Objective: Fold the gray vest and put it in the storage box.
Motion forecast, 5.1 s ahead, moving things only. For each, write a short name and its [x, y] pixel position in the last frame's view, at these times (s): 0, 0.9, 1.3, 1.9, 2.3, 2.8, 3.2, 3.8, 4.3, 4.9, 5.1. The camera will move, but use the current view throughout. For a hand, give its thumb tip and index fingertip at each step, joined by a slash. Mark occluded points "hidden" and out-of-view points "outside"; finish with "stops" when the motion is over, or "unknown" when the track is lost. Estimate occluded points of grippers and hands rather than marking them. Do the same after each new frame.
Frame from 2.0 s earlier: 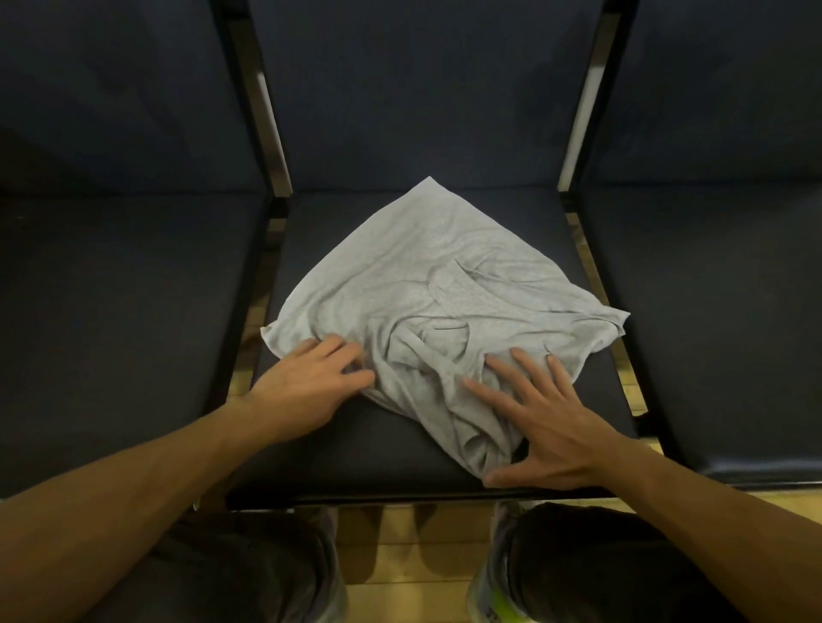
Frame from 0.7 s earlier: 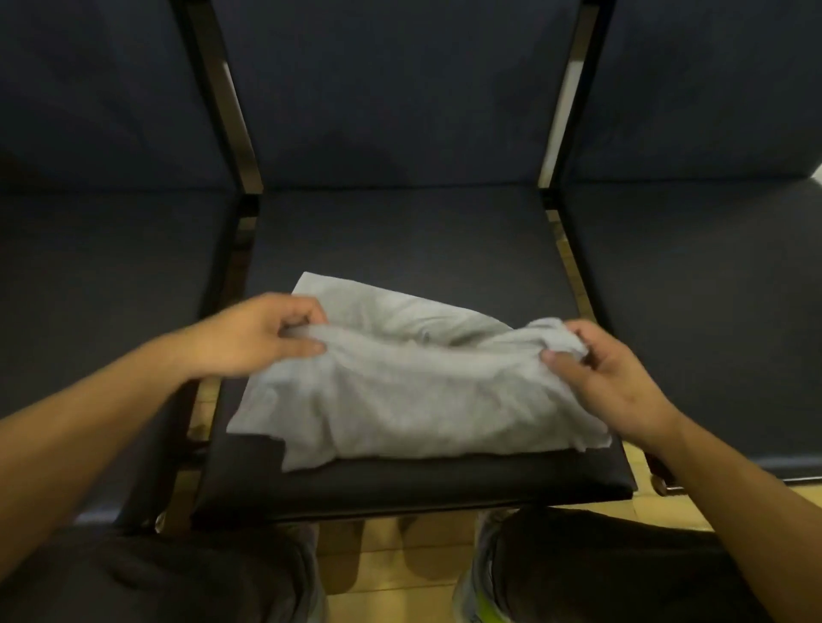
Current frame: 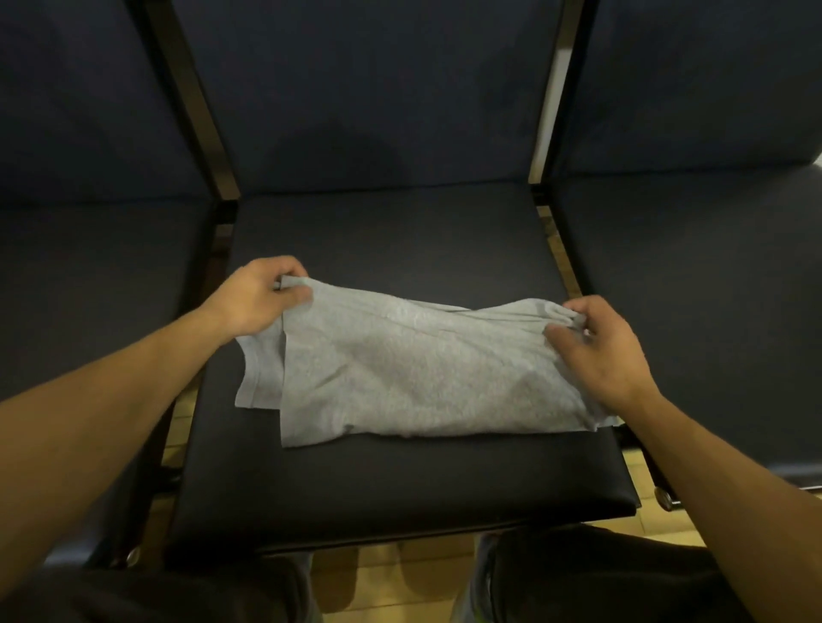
gray vest: [426, 366] [433, 363] [424, 366] [430, 365] [425, 364] [417, 333] [330, 378] [332, 379] [347, 383] [235, 518] hidden
left hand: [309, 292]/[310, 291] [309, 404]/[293, 385] [259, 426]/[282, 405] [426, 380]/[400, 309] [573, 442]/[536, 343] [445, 314]/[449, 319] [264, 399]/[304, 375] [302, 389]/[291, 372] [355, 399]/[299, 353] [133, 515]/[156, 477] outside
right hand: [549, 325]/[560, 312] [571, 307]/[557, 277] [482, 363]/[492, 306] [491, 368]/[508, 302] [541, 302]/[549, 262] [599, 228]/[587, 212] [353, 335]/[349, 296] [319, 298]/[329, 300] [326, 335]/[367, 278] [184, 451]/[197, 286] unknown

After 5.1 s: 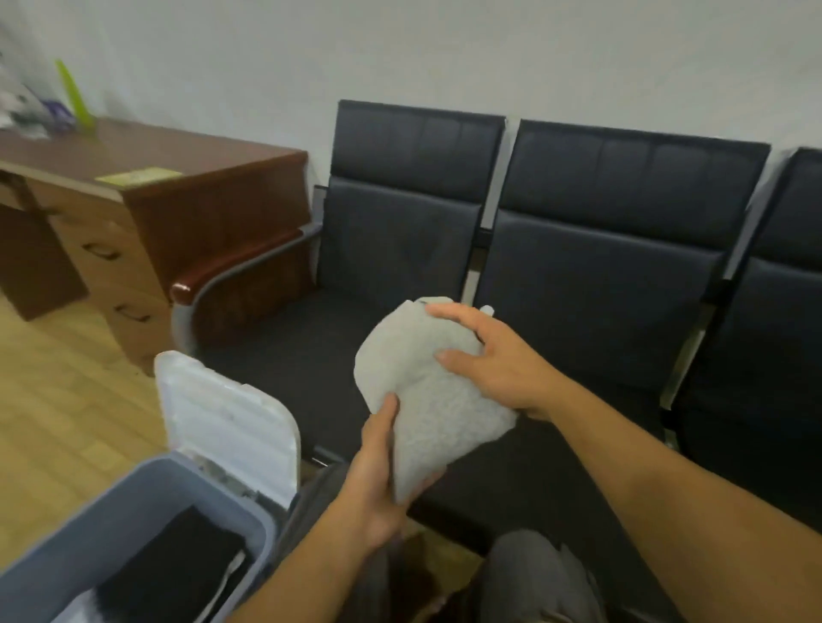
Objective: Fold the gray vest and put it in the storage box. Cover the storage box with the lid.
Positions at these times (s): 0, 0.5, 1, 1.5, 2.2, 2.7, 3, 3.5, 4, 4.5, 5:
gray vest: [426, 389] [218, 398] [128, 538] [150, 573] [169, 576] [169, 576] hidden hidden hidden hidden hidden
white plastic box lid: [229, 426] [229, 426] [229, 426] [229, 426] [227, 433] [111, 460] [82, 602] outside [137, 612] outside outside
left hand: [396, 398]/[406, 401] [207, 440]/[169, 380] [127, 602]/[77, 541] [147, 612]/[117, 590] [145, 468]/[147, 474] [64, 434]/[95, 445] outside outside outside outside [212, 514]/[190, 490]
right hand: [437, 353]/[426, 302] [259, 415]/[227, 349] [183, 530]/[126, 495] [186, 550]/[187, 528] [183, 411]/[165, 374] [41, 506]/[54, 463] outside/[0, 608] [137, 615]/[90, 615] outside outside [210, 509]/[243, 487]

